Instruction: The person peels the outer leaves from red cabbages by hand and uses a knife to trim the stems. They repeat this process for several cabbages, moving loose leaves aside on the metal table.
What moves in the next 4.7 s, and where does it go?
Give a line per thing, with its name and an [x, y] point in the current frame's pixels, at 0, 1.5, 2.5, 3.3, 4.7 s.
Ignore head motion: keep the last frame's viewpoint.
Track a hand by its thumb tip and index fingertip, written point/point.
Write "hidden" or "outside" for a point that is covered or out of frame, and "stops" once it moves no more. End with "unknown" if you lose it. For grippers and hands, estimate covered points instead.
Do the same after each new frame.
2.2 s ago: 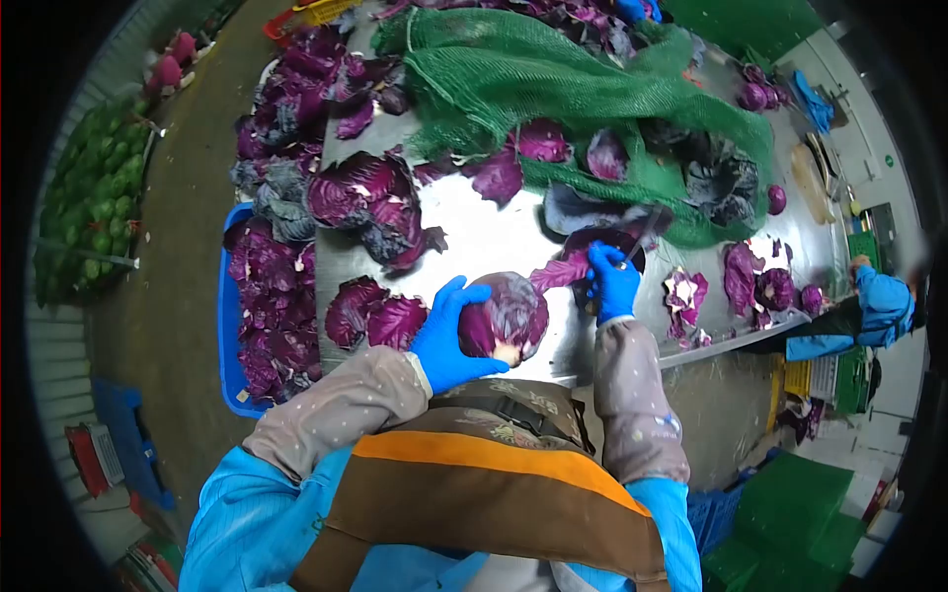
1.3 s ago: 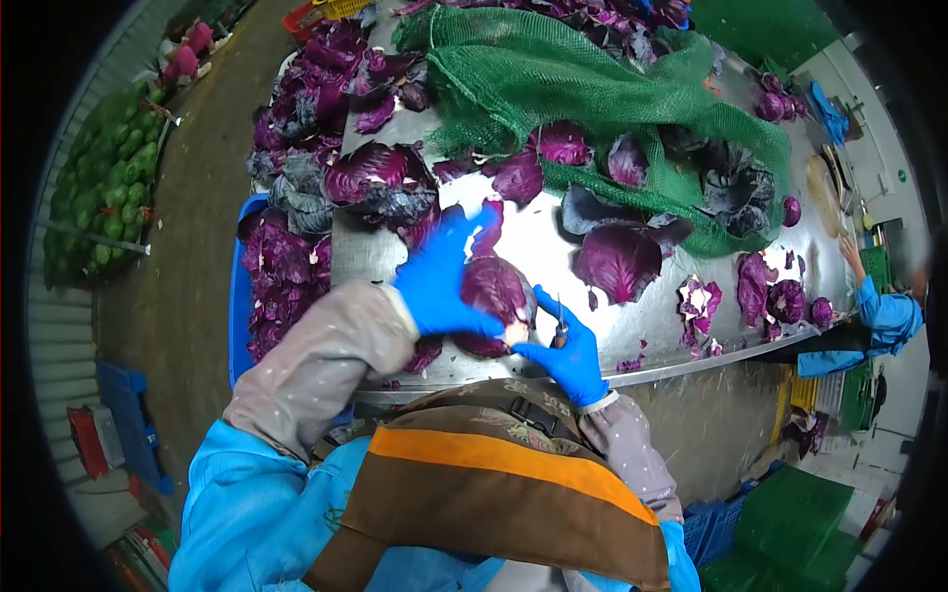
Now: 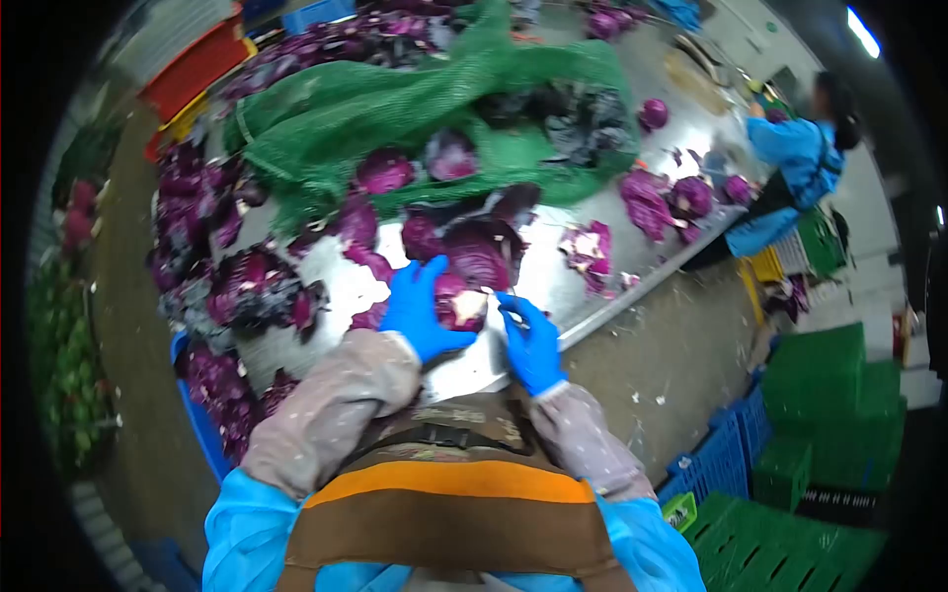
large red cabbage: [453, 302] [471, 288] [441, 348] [374, 347] [375, 289]
curved knife: [501, 308] hidden [432, 301] [500, 301] hidden
left hand: [469, 340]/[437, 259] [486, 328]/[448, 250] [456, 389]/[426, 299] [376, 363]/[336, 315] [362, 278]/[341, 270]
right hand: [500, 317]/[506, 293] [477, 292]/[489, 285] [461, 325]/[462, 303] [495, 316]/[501, 309] [484, 294]/[488, 285]

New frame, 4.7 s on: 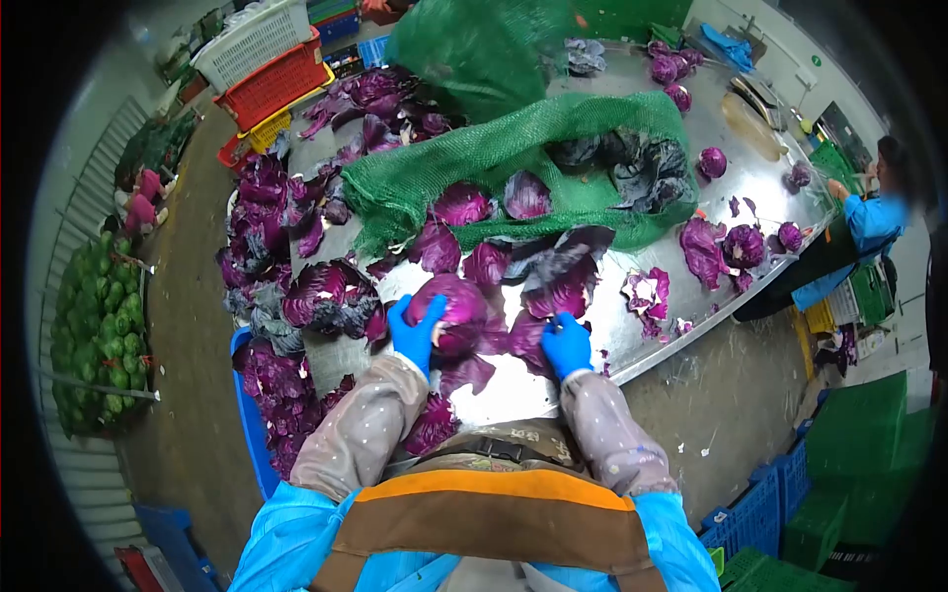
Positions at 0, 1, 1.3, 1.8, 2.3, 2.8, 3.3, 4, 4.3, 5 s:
large red cabbage: [449, 314] [492, 341] [493, 342] [480, 347] [490, 341] [494, 353] [432, 368] [448, 350] [446, 347] [424, 323]
curved knife: hidden [506, 342] [528, 339] [537, 306] [511, 350] [507, 304] [513, 316] [458, 366] [444, 396] [561, 363]
left hand: [439, 301]/[417, 293] [517, 376]/[459, 305] [517, 381]/[458, 310] [482, 394]/[453, 307] [500, 371]/[456, 297] [501, 391]/[480, 307] [445, 394]/[409, 326] [412, 355]/[421, 330] [415, 354]/[427, 322] [404, 312]/[456, 316]
right hand: [548, 329]/[553, 321] [519, 366]/[532, 328] [512, 349]/[528, 322] [526, 330]/[543, 321] [524, 365]/[543, 361] [505, 326]/[515, 303] [514, 347]/[529, 331] [483, 387]/[477, 354] [482, 385]/[470, 364] [510, 418]/[493, 396]

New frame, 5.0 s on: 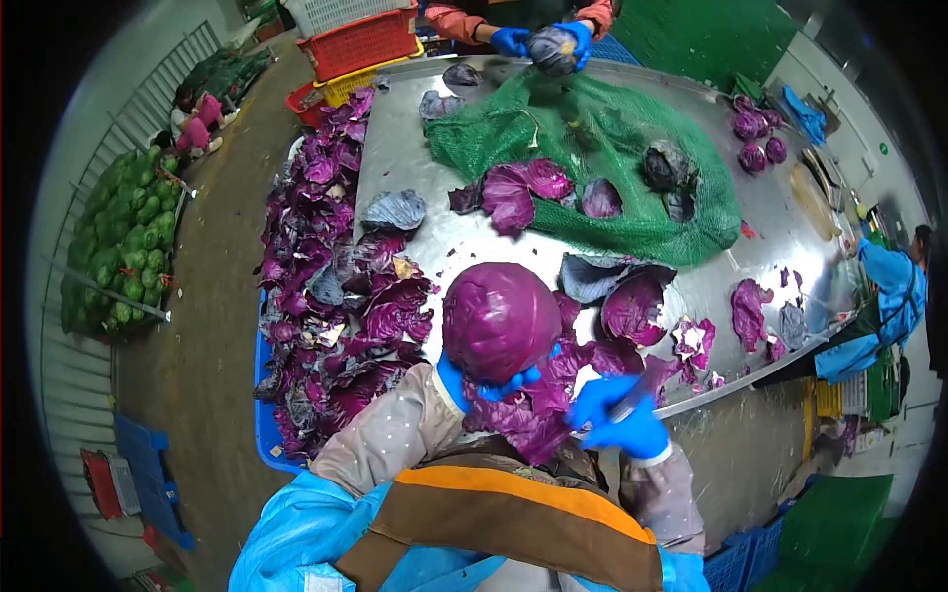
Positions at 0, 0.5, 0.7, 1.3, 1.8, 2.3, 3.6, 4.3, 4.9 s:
large red cabbage: [499, 321] [526, 355] [510, 356] [549, 355] [541, 361] [539, 360] [551, 369] [552, 375] [510, 385]
curved knife: [637, 394] [605, 338] [632, 350] [590, 356] [569, 380] [556, 354] [590, 381] [639, 362] [586, 328]
left hand: [480, 305]/[534, 323] [456, 331]/[511, 339] [442, 322]/[505, 325] [543, 409]/[508, 292] [553, 399]/[522, 319] [556, 389]/[526, 315] [560, 407]/[542, 329] [561, 409]/[543, 330] [499, 420]/[496, 338]
right hand: [577, 435]/[566, 411] [592, 362]/[568, 322] [557, 401]/[579, 336] [605, 340]/[563, 340] [568, 399]/[590, 359] [564, 375]/[583, 344] [600, 405]/[604, 397] [620, 383]/[609, 392] [581, 363]/[597, 344]

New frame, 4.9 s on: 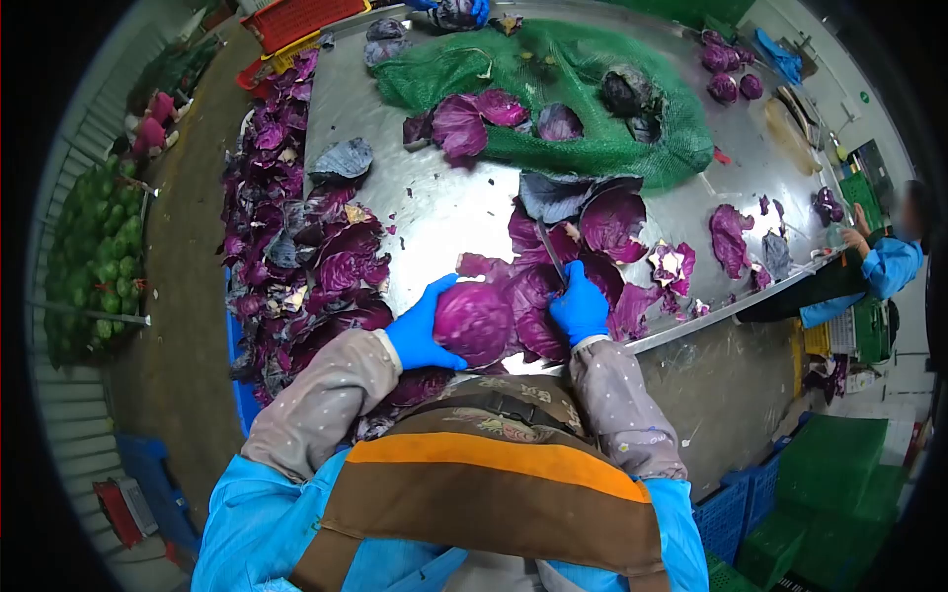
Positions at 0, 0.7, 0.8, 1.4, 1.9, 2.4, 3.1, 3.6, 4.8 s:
large red cabbage: [472, 321] [444, 319] [443, 322] [442, 324] [443, 327] [502, 344] [501, 357] [491, 358] [470, 355]
curved knife: [552, 256] [509, 290] [499, 288] [502, 294] [515, 295] [533, 250] [528, 275] [531, 288] [531, 285]
left hand: [465, 362]/[452, 272] [459, 345]/[416, 280] [460, 346]/[414, 283] [471, 355]/[416, 296] [469, 353]/[417, 292] [463, 323]/[478, 303] [441, 390]/[468, 339] [452, 377]/[478, 327] [423, 345]/[435, 315]
right hand: [551, 294]/[567, 272] [486, 334]/[494, 316] [490, 333]/[493, 323] [496, 327]/[499, 330] [503, 321]/[509, 322] [542, 332]/[502, 278] [540, 352]/[502, 302] [526, 356]/[508, 302] [518, 374]/[499, 299]

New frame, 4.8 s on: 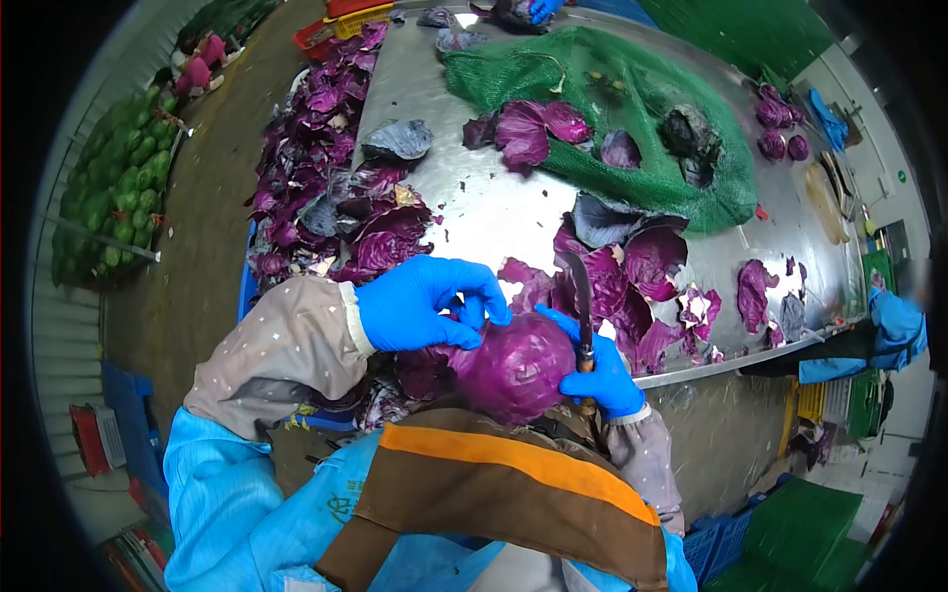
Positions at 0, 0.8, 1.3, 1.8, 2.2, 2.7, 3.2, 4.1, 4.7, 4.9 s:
large red cabbage: [517, 366] [558, 387] [578, 408] [725, 301] [769, 268] [788, 175] stops
red cabbage with grey outer leaves: [686, 130] [686, 130] [686, 130] [686, 130] [686, 130] [686, 130] [696, 164] [635, 227] [541, 288] [552, 278]
curved knife: [584, 308] [621, 323] [687, 329] [722, 332] [753, 294] [777, 259] [795, 229] [695, 173] [610, 254] [603, 260]
green mesh sack: [610, 118] [610, 118] [610, 118] [610, 118] [610, 118] [605, 127] [624, 131] [617, 136] stops
cupped purple cabbage leaf: [653, 260] [653, 260] [653, 260] [653, 260] [650, 264] [424, 184] stops
bunch of loose purple leaves: [604, 293] [604, 293] [604, 293] [607, 299] [592, 280] [496, 268] [459, 257] stops
left hand: [477, 348]/[496, 321] [503, 387]/[524, 325] [514, 346]/[518, 333] [591, 330]/[581, 266] [672, 346]/[686, 306] [500, 245]/[489, 185] [733, 171]/[731, 137] [681, 249]/[643, 187] [516, 349]/[512, 277] [568, 329]/[584, 268]
right hand: [557, 391]/[548, 314] [590, 416]/[574, 319] [584, 388]/[560, 358] [774, 324]/[753, 314] [770, 267]/[775, 265] [736, 160]/[742, 156] [777, 234]/[778, 232] [691, 214]/[696, 187] [592, 293]/[601, 255] [585, 322]/[625, 260]

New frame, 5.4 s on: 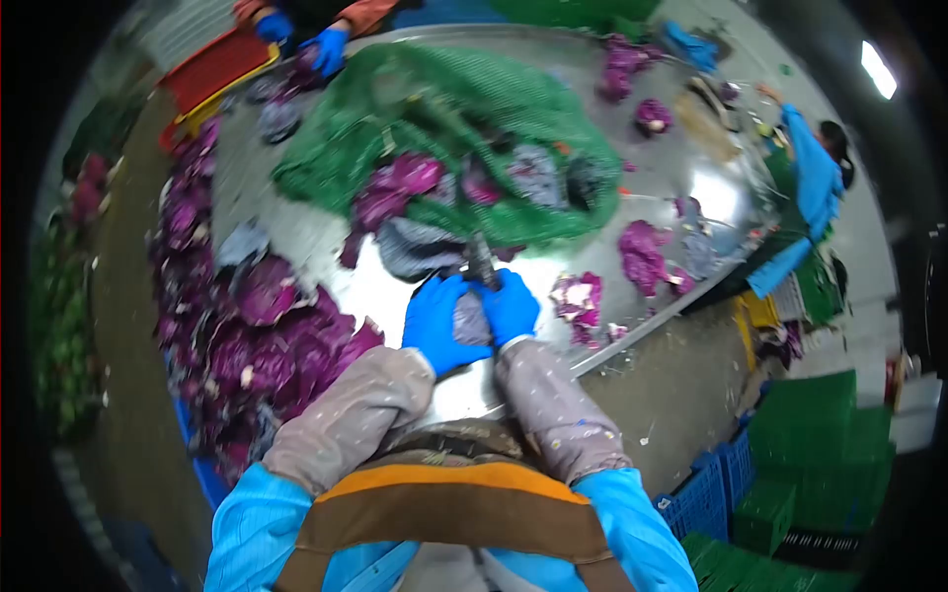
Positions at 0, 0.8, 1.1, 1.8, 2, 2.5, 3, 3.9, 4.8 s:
red cabbage with grey outer leaves: [467, 311] [424, 341] [435, 340] [413, 364] [413, 362] [418, 363] [413, 369] [431, 378] [416, 393]
curved knife: [483, 262] [469, 351] [477, 355] [444, 363] [424, 358] [435, 321] [442, 354] [445, 334] [436, 397]
left hand: [484, 350]/[462, 283] [443, 371]/[396, 315] [452, 364]/[402, 305] [430, 386]/[378, 335] [432, 383]/[381, 335] [433, 403]/[392, 346] [405, 404]/[377, 395] [436, 420]/[395, 348] [364, 395]/[380, 362]
right hand: [471, 283]/[491, 278] [478, 386]/[481, 377] [481, 369]/[487, 362] [451, 377]/[454, 342] [446, 380]/[450, 341] [432, 331]/[441, 322] [418, 393]/[426, 340] [445, 343]/[448, 325] [407, 426]/[409, 367]

